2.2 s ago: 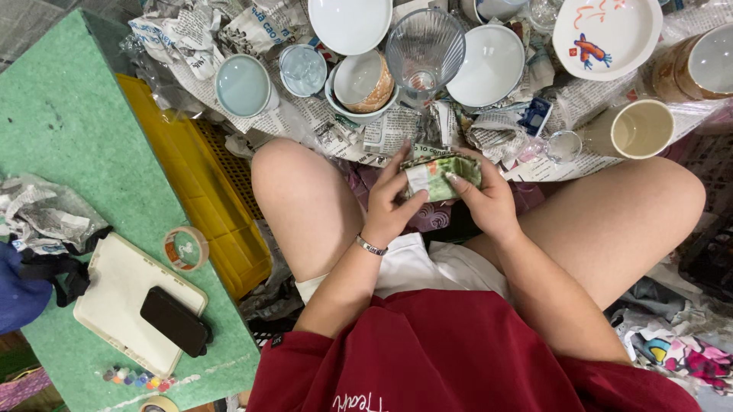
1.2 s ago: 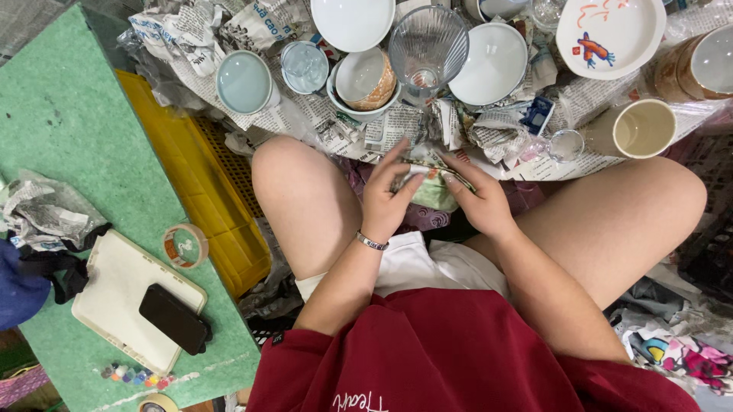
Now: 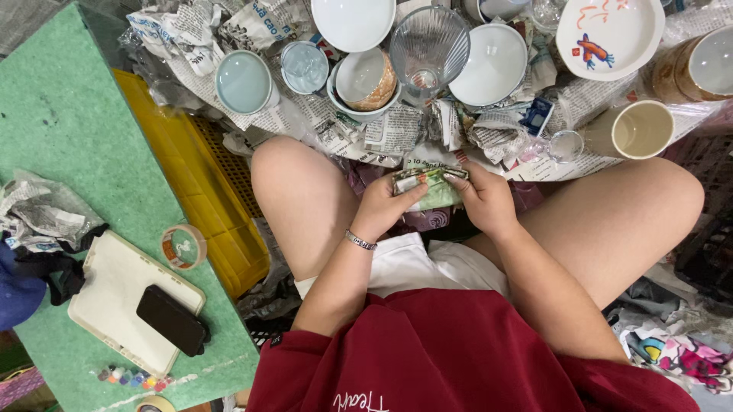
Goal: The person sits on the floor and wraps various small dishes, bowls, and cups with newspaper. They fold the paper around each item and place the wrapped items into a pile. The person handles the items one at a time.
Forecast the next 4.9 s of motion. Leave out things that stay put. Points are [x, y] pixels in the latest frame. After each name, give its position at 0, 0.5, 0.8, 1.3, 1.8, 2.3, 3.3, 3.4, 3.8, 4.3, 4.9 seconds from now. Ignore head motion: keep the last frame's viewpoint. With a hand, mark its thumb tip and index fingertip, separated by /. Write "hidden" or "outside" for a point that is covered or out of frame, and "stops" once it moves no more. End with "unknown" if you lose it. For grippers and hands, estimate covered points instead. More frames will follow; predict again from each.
folded green-printed newspaper: [428, 188] [415, 156] [405, 134] hidden hidden hidden hidden hidden hidden hidden hidden
small orange-patterned cup with white inside: [365, 79] [365, 79] [365, 79] [365, 79] [368, 85] [380, 106] [409, 131] [405, 130] [401, 131] [398, 127] [398, 122]
light blue bowl with floral rim: [349, 106] [349, 106] [349, 106] [349, 106] [349, 106] [349, 106] [355, 97] [355, 98] [359, 86] [358, 81] [356, 79]
left hand: [422, 187]/[422, 177] [395, 156]/[381, 145] [410, 175]/[410, 144] [430, 172]/[407, 134] [431, 170]/[411, 134] [423, 167]/[408, 137] [372, 125]/[380, 129] [366, 121]/[368, 136] [364, 107]/[359, 119] [364, 108]/[356, 116] [361, 111]/[352, 127]
right hand: [454, 179]/[458, 169] [442, 140]/[448, 153] [421, 131]/[434, 137] [381, 139]/[375, 100] [382, 114]/[380, 100] [404, 145]/[399, 131] [420, 163]/[417, 156] [417, 160]/[413, 154] [410, 160]/[410, 154] [403, 162]/[404, 144] [402, 165]/[399, 139]

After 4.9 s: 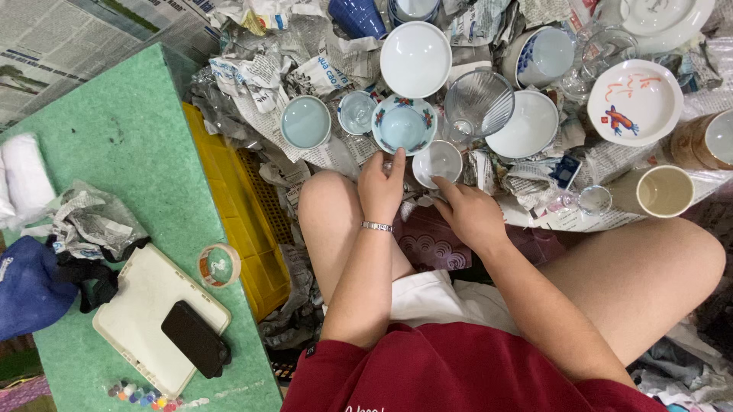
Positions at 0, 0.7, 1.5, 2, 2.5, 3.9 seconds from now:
left hand: [403, 152]/[391, 164] [408, 153]/[395, 153] [427, 189]/[427, 188] [485, 218]/[484, 217] [490, 218]/[488, 216] [517, 219]/[516, 217]
right hand: [435, 202]/[435, 179] [438, 196]/[438, 184] [489, 214]/[489, 191] [647, 119]/[717, 55] outside outside

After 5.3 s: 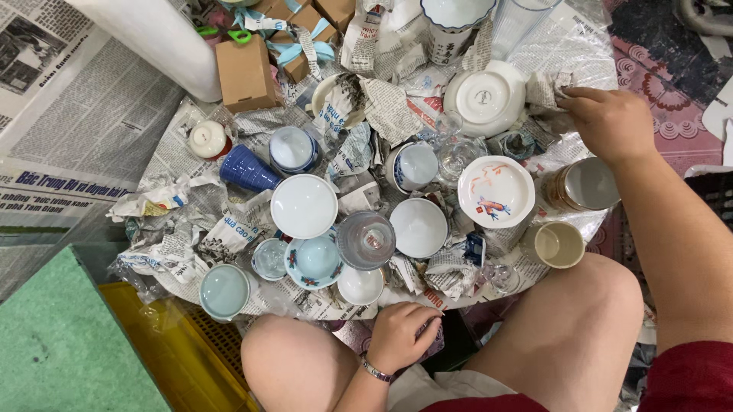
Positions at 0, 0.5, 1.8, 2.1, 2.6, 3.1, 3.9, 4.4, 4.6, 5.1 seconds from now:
torn black-and-white newspaper sheet: [547, 92] [544, 102] [386, 348] [414, 354] [427, 344] [427, 338] [416, 357] [417, 355] [412, 347] [409, 351]
left hand: [437, 321]/[436, 317] [436, 324]/[435, 320] [394, 321]/[393, 297] [422, 327]/[418, 298] [440, 341]/[433, 305] [412, 344]/[402, 314] [401, 344]/[372, 314] [396, 343]/[376, 315] [402, 346]/[405, 333] [372, 339]/[391, 323]
right hand: [571, 109]/[566, 106] [575, 119]/[568, 109] [422, 339]/[418, 283] [448, 320]/[420, 278] [448, 286]/[423, 279] [438, 286]/[427, 293] [427, 314]/[420, 303] [421, 317]/[423, 308] [425, 307]/[419, 297] [447, 318]/[435, 322]

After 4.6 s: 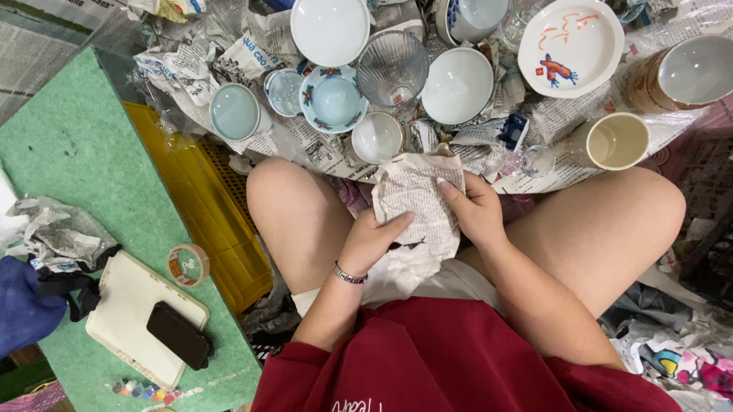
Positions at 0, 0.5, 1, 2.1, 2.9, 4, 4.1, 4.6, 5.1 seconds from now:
torn black-and-white newspaper sheet: [418, 212] [414, 216] [412, 204] [400, 200] [400, 213] [412, 203] [412, 201] [413, 193] [381, 191]
left hand: [408, 216]/[414, 206] [379, 204]/[402, 195] [381, 207]/[393, 199] [389, 203]/[397, 192] [404, 218]/[410, 212] [396, 193]/[394, 184] [393, 190]/[391, 183] [399, 199]/[392, 180] [372, 195]/[378, 185]
right hand: [443, 187]/[439, 177] [462, 203]/[448, 203] [468, 205]/[445, 202] [413, 228]/[401, 186] [409, 238]/[399, 192] [413, 212]/[412, 187] [419, 206]/[419, 189] [438, 184]/[435, 176] [433, 174]/[425, 153]

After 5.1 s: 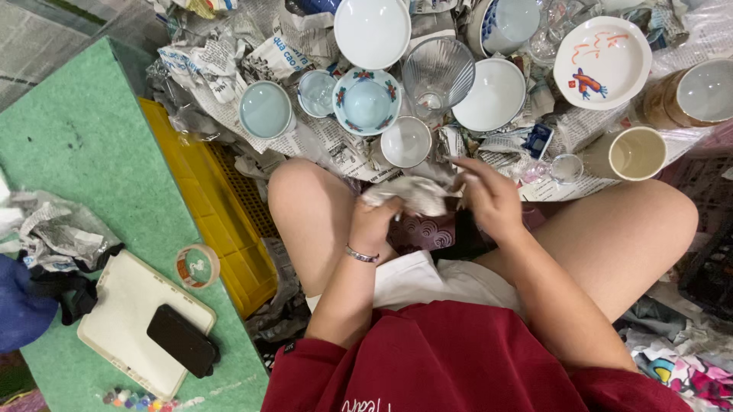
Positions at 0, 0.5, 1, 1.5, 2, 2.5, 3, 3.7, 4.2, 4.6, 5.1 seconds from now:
small orange-patterned cup with white inside: [405, 142] [423, 160] [420, 164] [418, 150] [415, 145] [417, 151] stops
torn black-and-white newspaper sheet: [409, 195] [377, 154] [391, 160] hidden hidden hidden hidden hidden hidden hidden hidden
crumpled blue-printed newspaper piece: outside outside outside outside outside outside outside [436, 2] outside outside outside
left hand: [400, 198]/[406, 189] [374, 166]/[381, 163] [397, 166]/[388, 168] [400, 174]/[383, 152] [417, 180]/[389, 144] [435, 210]/[432, 190] [472, 248]/[473, 232] [479, 249]/[482, 228] [477, 246]/[476, 229] stops
right hand: [465, 179]/[456, 159] [427, 190]/[430, 179] [426, 194]/[427, 182] [417, 178]/[421, 169] [424, 180]/[415, 154] [465, 214]/[461, 191] [516, 29]/outside [473, 27]/outside outside outside outside

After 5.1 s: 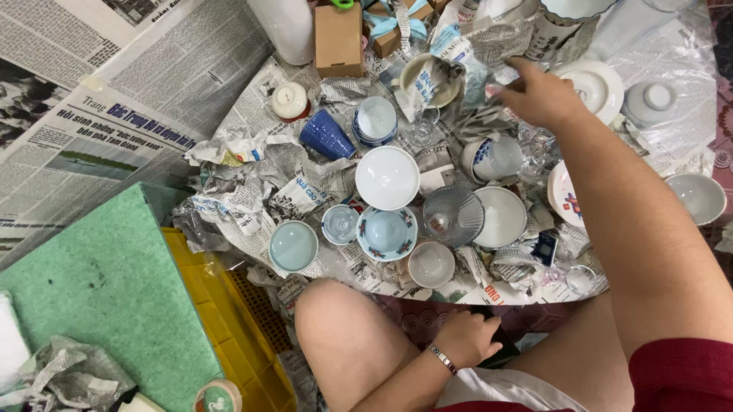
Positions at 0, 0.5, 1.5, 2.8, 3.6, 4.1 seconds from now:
crumpled blue-printed newspaper piece: [464, 63] [455, 64] [451, 91] [451, 91] hidden hidden
left hand: [499, 349]/[493, 327] [498, 350]/[492, 328] [489, 347]/[485, 324] [484, 350]/[480, 325] stops
right hand: [495, 99]/[510, 59] [485, 102]/[492, 93] [672, 184]/[674, 166] [580, 239]/[602, 214] [604, 220]/[616, 204] [618, 216]/[618, 197]

